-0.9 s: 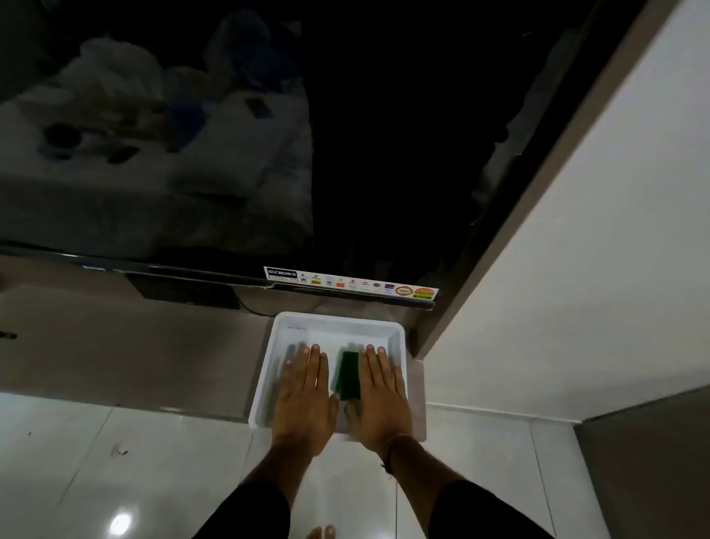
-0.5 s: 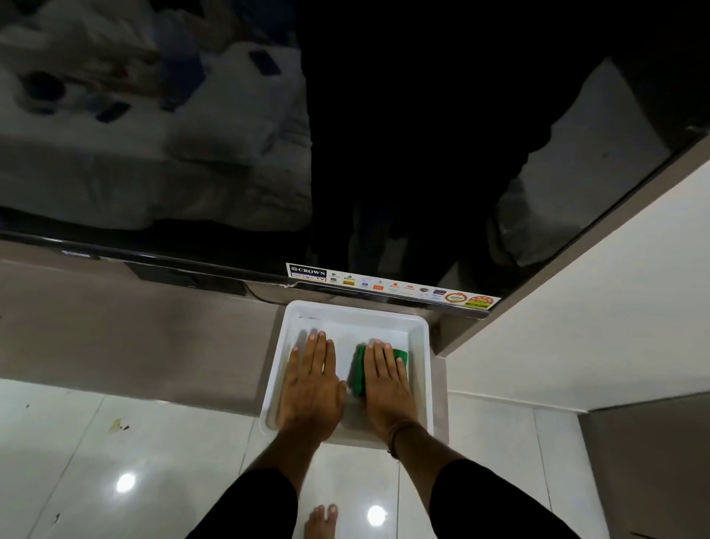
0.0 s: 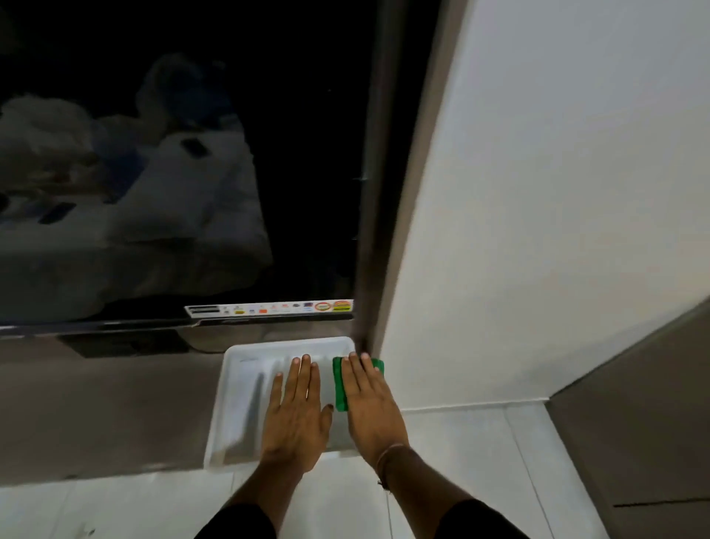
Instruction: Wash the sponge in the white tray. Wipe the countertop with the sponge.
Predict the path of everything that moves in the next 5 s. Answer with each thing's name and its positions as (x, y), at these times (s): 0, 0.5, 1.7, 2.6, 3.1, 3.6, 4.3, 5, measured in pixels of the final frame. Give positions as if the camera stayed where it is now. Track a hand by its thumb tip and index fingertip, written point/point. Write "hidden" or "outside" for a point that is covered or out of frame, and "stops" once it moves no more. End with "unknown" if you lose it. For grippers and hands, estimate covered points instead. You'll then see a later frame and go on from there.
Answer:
green sponge: (356, 382) outside outside outside outside outside outside outside
left hand: (339, 404)/(318, 363) outside/(652, 440) outside outside outside stops
right hand: (350, 399)/(357, 356) outside outside outside outside outside outside outside

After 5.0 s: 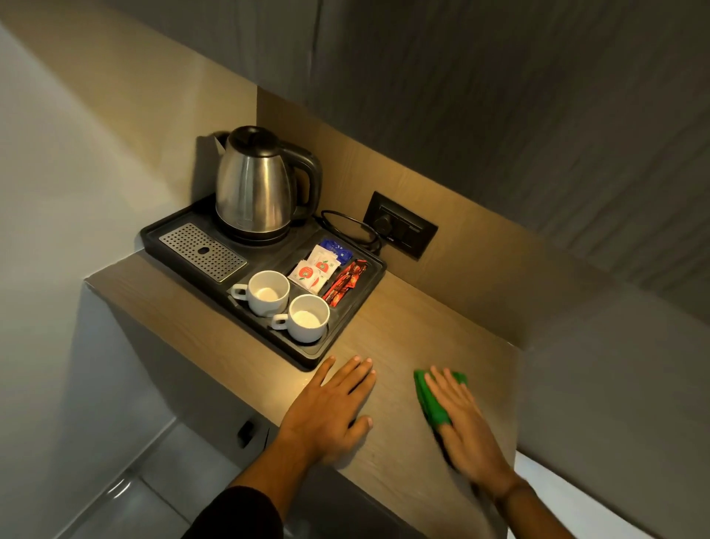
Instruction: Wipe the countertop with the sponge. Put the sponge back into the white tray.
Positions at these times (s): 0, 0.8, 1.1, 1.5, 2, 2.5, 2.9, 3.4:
green sponge: (440, 396) (434, 494) (420, 418) (400, 464) outside hidden hidden hidden
left hand: (372, 413)/(374, 367) (370, 416)/(372, 371) (372, 416)/(374, 368) (302, 485)/(299, 416) outside unknown
right hand: (437, 401)/(430, 363) (435, 521)/(433, 453) (409, 437)/(416, 385) (387, 494)/(402, 429) outside unknown

